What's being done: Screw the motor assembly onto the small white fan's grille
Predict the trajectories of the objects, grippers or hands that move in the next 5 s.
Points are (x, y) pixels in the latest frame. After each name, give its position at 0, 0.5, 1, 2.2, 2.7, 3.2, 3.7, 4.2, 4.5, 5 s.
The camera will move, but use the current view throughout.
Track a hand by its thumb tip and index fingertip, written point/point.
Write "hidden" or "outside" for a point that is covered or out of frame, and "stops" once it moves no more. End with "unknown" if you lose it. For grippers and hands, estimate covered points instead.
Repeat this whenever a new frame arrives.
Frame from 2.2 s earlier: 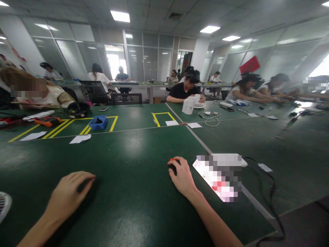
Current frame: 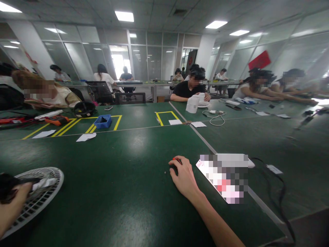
white fan grille with motor assembly: (72, 176) (95, 167) (137, 165) (143, 167) (142, 167) stops
right hand: (173, 168)/(168, 165) (170, 171)/(167, 169) (168, 173)/(165, 172) (172, 167)/(171, 169) (162, 174)/(161, 176) (159, 178)/(157, 181) (175, 161)/(175, 157) (176, 166)/(175, 156) (200, 164)/(201, 154) (213, 166)/(210, 163)

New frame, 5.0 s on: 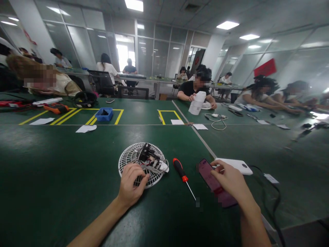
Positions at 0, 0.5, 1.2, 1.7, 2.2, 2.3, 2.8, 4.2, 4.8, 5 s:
red and black screwdriver: (184, 177) (184, 177) (180, 165) (182, 165) (169, 172) (166, 170) (165, 166) (168, 166) stops
left hand: (147, 173)/(145, 177) (143, 174)/(146, 173) (135, 171)/(137, 170) (133, 171)/(135, 168) (134, 172)/(135, 171) (133, 172)/(134, 171) (132, 174)/(133, 172) (132, 175)/(132, 174) stops
right hand: (213, 170)/(210, 167) (206, 153)/(203, 156) (177, 166)/(179, 157) (180, 167)/(181, 158) (172, 158)/(176, 151) (171, 158)/(176, 153) (172, 157)/(178, 157) (175, 157)/(182, 158) stops

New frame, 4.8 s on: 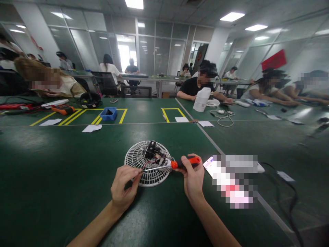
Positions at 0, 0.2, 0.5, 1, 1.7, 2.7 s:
red and black screwdriver: (174, 165) (175, 165) (174, 162) (169, 166) (166, 167) (178, 161)
small metal screw: (142, 171) (142, 172) (143, 174) (134, 164) (141, 147) hidden
left hand: (139, 174)/(138, 174) (140, 174)/(139, 174) (141, 175)/(141, 176) (132, 161)/(126, 157) (142, 142)/(134, 141) (155, 143)/(146, 137)
right hand: (182, 156)/(189, 156) (183, 155)/(189, 156) (182, 156)/(190, 150) (175, 171)/(180, 162) (166, 178)/(169, 168) (180, 161)/(177, 163)

